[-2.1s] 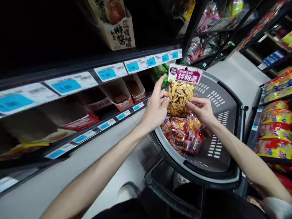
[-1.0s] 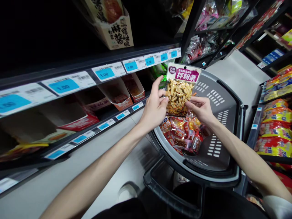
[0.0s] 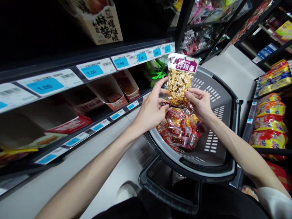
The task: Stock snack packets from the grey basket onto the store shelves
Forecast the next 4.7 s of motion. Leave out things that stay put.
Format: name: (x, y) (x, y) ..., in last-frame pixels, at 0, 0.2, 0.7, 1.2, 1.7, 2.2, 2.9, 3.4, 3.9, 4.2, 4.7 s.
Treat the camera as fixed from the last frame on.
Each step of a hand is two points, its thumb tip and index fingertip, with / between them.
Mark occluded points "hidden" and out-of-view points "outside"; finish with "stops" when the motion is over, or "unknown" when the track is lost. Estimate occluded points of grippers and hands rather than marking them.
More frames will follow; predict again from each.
purple-topped noodle snack packet: (180, 82) (180, 82) (180, 84) (182, 91) (174, 86) (181, 97) (178, 115) stops
left hand: (165, 106)/(170, 77) (166, 106)/(171, 79) (165, 107)/(172, 82) (169, 115)/(183, 98) (169, 96)/(167, 86) (172, 102)/(171, 94) (178, 111)/(178, 101) (176, 113)/(176, 98) (174, 110)/(177, 98) stops
right hand: (184, 93)/(184, 93) (184, 94)/(184, 93) (182, 95)/(183, 95) (180, 100)/(178, 93) (181, 101)/(178, 115) (183, 99)/(183, 106) (180, 105)/(178, 105) (185, 96)/(174, 100) stops

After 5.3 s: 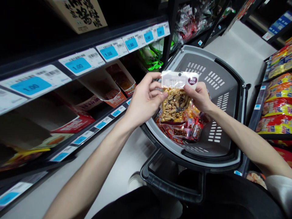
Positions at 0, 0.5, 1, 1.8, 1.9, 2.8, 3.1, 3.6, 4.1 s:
purple-topped noodle snack packet: (177, 98) (173, 92) (172, 93) (172, 93) (172, 93) (174, 88) (168, 86) (172, 88) (173, 87)
left hand: (170, 95)/(165, 79) (167, 90)/(161, 76) (165, 90)/(158, 76) (167, 89)/(158, 76) (168, 90)/(158, 76) (181, 102)/(176, 86) (168, 86)/(164, 76) (156, 78)/(156, 74) (95, 106)/(92, 99)
right hand: (183, 85)/(177, 95) (180, 86)/(175, 93) (180, 88)/(175, 94) (180, 87)/(177, 95) (180, 87)/(178, 96) (176, 91)/(171, 89) (171, 90)/(181, 86) (173, 92)/(179, 98) (175, 92)/(179, 96)

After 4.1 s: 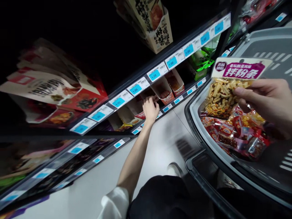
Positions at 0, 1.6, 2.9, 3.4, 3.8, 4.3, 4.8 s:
purple-topped noodle snack packet: (229, 89) (220, 116) hidden (155, 105) (157, 102) stops
white cardboard display box with purple lettering: (148, 99) (156, 102) stops
left hand: (155, 103)/(154, 98) (193, 104)/(194, 90) unknown
right hand: (233, 94)/(236, 99) (223, 107)/(221, 103) (232, 101)/(227, 107) (233, 101)/(227, 106) (232, 105)/(228, 111) (228, 109)/(226, 114) (227, 111)/(223, 114)

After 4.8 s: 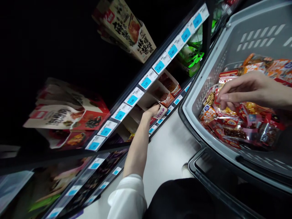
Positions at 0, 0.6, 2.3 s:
left hand: (161, 111)/(162, 109) (158, 110)/(159, 104) (160, 117)/(159, 112)
right hand: (220, 101)/(218, 105) (220, 101)/(218, 104) (220, 107)/(217, 105)

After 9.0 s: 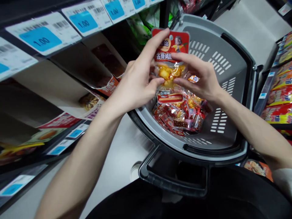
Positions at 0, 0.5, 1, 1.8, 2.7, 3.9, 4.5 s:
red-topped yellow chicken snack packet: (170, 68) (170, 68) (173, 64) (174, 62) (174, 60) (174, 60) (177, 71)
right hand: (172, 83)/(168, 57) (172, 84)/(169, 59) (173, 80)/(174, 51) (175, 81)/(174, 54) (176, 78)/(177, 63) (174, 81)/(174, 65) (181, 80)/(181, 68)

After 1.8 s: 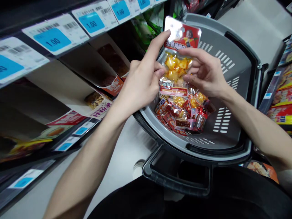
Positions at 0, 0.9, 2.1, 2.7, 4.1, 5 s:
red-topped yellow chicken snack packet: (178, 61) (178, 59) (178, 60) (181, 70) (176, 72) (178, 67)
left hand: (162, 73)/(170, 31) (175, 87)/(179, 59) (176, 90)/(179, 48) (167, 75)/(175, 76) (165, 70)/(170, 56) (165, 78)/(173, 56)
right hand: (179, 80)/(178, 53) (180, 77)/(181, 63) (178, 81)/(177, 64) (185, 79)/(184, 68) (182, 80)/(185, 83) (186, 74)/(186, 54)

